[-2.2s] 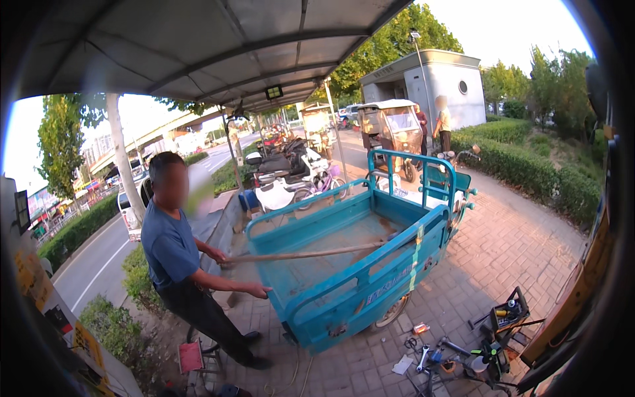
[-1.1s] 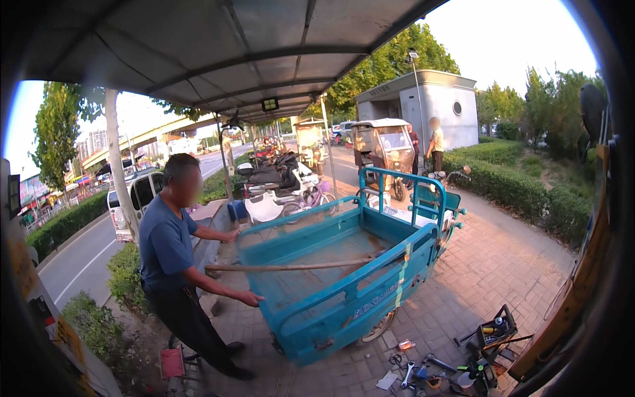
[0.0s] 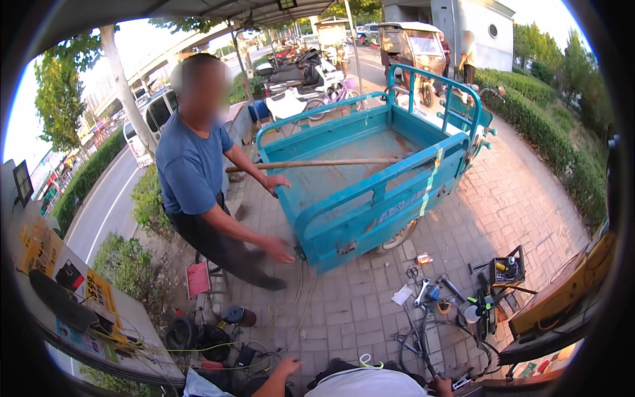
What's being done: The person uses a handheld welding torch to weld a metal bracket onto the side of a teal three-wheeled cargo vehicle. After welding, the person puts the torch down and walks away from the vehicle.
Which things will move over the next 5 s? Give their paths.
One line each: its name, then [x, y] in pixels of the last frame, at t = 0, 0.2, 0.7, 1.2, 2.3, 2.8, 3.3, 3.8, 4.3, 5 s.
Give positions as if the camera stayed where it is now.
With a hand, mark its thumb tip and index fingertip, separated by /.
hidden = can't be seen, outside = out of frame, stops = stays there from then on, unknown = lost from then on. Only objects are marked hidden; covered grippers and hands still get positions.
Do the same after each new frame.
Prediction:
left hand: [303, 362]/[300, 361] [303, 362]/[299, 361] [301, 364]/[298, 362] [303, 361]/[300, 359] [300, 363]/[298, 361] [282, 361]/[281, 361] [302, 321]/[298, 322] [375, 256]/[373, 258] [457, 189]/[455, 192] [487, 167]/[484, 169]
right hand: [436, 373]/[432, 376] [435, 373]/[433, 377] [435, 373]/[433, 375] [435, 373]/[434, 374] [431, 373]/[429, 375] [411, 380]/[410, 383] [427, 331]/[424, 337] [464, 314]/[460, 319] [487, 258]/[484, 263] [528, 224]/[526, 228]

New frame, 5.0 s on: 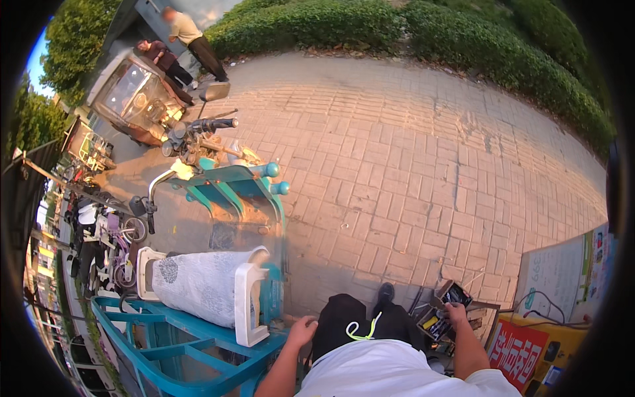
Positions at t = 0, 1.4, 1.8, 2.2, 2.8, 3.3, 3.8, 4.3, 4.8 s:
left hand: [319, 323]/[316, 318] [296, 145]/[299, 154] [274, 134]/[275, 141] [238, 120]/[239, 124] [209, 115]/[210, 119] [185, 132]/[186, 135] [169, 163]/[168, 166] [148, 167]/[151, 171] [114, 157]/[117, 158]
right hand: [447, 304]/[445, 307] [364, 103]/[367, 107] [338, 100]/[339, 101] [290, 77]/[293, 80] [249, 80]/[258, 79] [210, 93]/[215, 94] [199, 110]/[205, 109] [145, 149]/[147, 152] [124, 158]/[124, 159]

